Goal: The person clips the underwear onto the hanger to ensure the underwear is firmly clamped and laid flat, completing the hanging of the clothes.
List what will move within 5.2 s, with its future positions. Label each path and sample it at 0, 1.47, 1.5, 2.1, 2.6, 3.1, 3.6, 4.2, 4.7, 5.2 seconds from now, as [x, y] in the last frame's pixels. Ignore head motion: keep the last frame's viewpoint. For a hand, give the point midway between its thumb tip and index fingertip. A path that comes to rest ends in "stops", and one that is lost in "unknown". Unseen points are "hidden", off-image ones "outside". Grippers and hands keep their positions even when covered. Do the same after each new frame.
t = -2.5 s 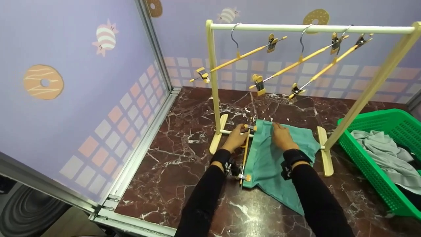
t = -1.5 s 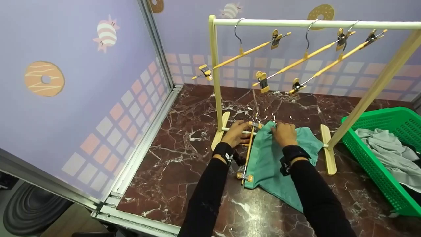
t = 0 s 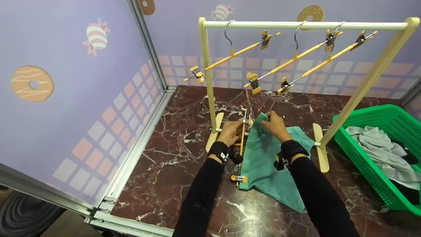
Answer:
green underwear: [270, 158] [270, 159] [270, 159] [267, 158] [269, 157] [268, 163] [277, 152] stops
left hand: [241, 119] [240, 115] [240, 115] [242, 115] [243, 116] [240, 120] [228, 116] [209, 102] stops
right hand: [260, 116] [255, 117] [255, 116] [253, 110] [253, 110] [246, 132] [240, 154] [236, 158] [237, 157] [242, 151]

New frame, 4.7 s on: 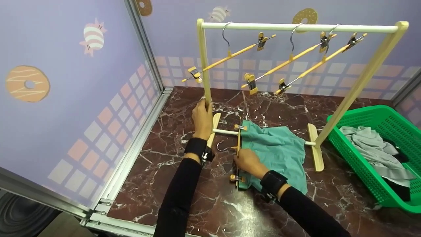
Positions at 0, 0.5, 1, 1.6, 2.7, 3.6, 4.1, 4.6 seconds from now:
green underwear: [274, 153] [275, 151] [274, 167] [277, 150] [330, 128] [323, 113] [314, 110] [316, 115]
wooden clip hanger: [238, 149] [242, 144] [258, 133] [286, 124] [360, 91] [349, 60] [336, 61] [335, 63]
right hand: [235, 157] [239, 151] [253, 140] [280, 132] [350, 101] [341, 69] [331, 70] [328, 74]

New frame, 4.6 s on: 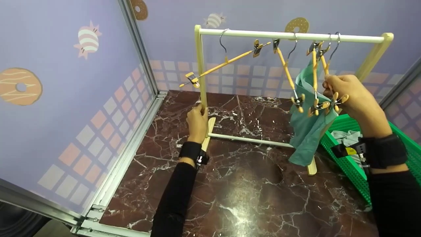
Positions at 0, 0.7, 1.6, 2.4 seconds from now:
green underwear: [309, 120] [306, 120] [312, 116] [307, 109]
left hand: [205, 106] [205, 106] [203, 106] [236, 149]
right hand: [321, 81] [318, 81] [330, 88] [315, 155]

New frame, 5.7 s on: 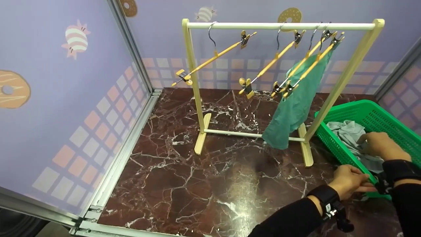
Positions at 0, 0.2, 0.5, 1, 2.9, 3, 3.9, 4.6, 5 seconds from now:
gray underwear: hidden hidden [360, 144] [362, 126] [253, 159] [253, 159] [254, 161] [253, 159] [252, 156]

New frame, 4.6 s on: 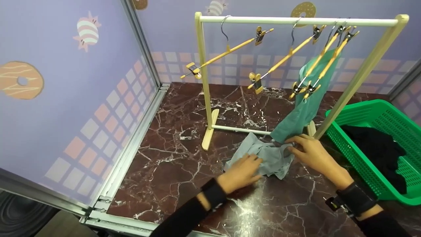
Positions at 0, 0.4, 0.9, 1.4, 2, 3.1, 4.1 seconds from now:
gray underwear: [262, 157] [261, 154] [262, 157] [255, 155] [261, 156] [296, 145] [268, 161]
left hand: [260, 166] [264, 163] [251, 134] [252, 122] [238, 160] [245, 167] [249, 181]
right hand: [283, 143] [278, 141] [280, 142] [270, 143] [278, 136] [332, 90] [255, 119]

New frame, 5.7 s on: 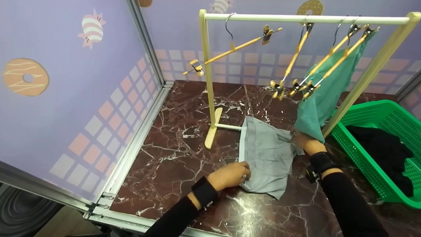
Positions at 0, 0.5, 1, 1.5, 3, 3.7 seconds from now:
gray underwear: [268, 155] [268, 156] [270, 151] [268, 148] [270, 140] [273, 151]
left hand: [244, 176] [248, 178] [246, 172] [241, 167] [264, 162] [253, 165]

